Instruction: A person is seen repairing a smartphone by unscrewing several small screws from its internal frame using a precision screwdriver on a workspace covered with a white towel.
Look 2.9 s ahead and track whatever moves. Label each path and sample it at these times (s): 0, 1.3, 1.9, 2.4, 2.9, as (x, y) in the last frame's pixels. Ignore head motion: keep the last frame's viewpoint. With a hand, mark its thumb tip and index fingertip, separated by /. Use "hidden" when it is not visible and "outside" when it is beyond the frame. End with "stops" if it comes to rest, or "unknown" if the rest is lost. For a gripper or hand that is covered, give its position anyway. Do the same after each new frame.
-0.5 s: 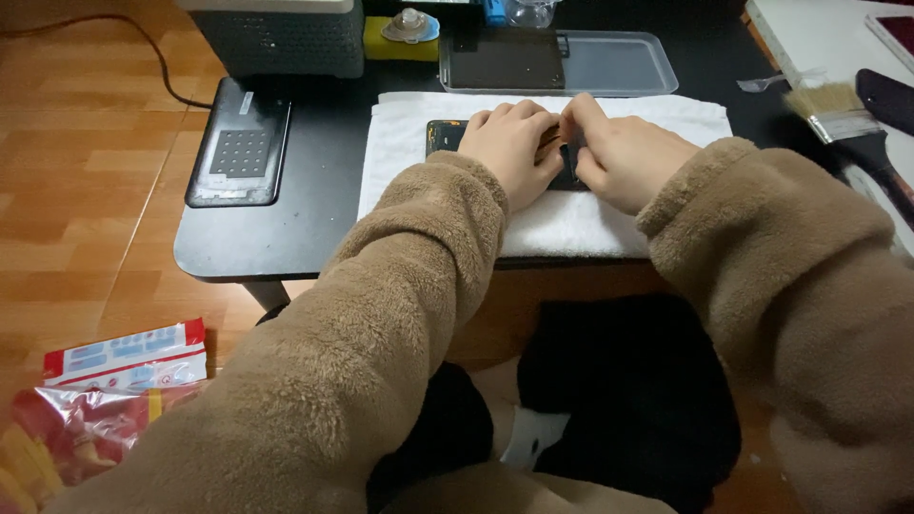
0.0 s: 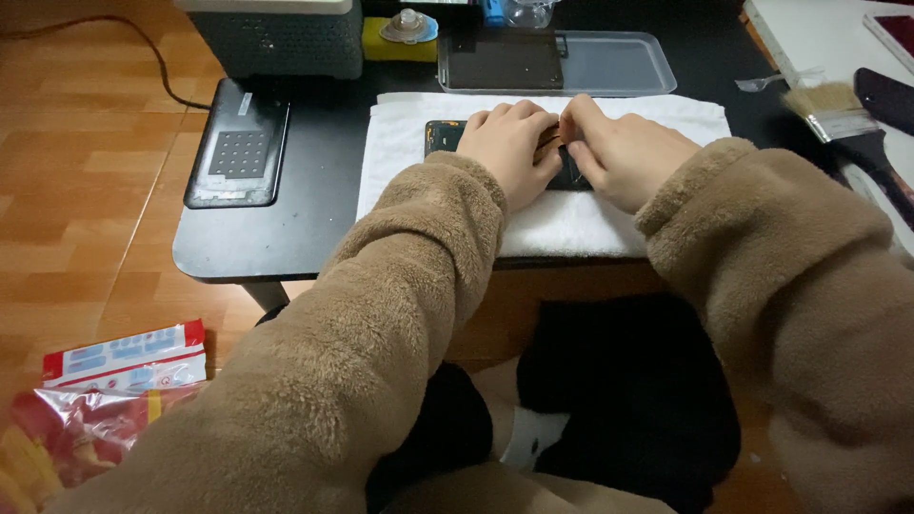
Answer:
right hand: (573, 146)/(578, 142) (599, 147)/(591, 132) (597, 150)/(587, 134) stops

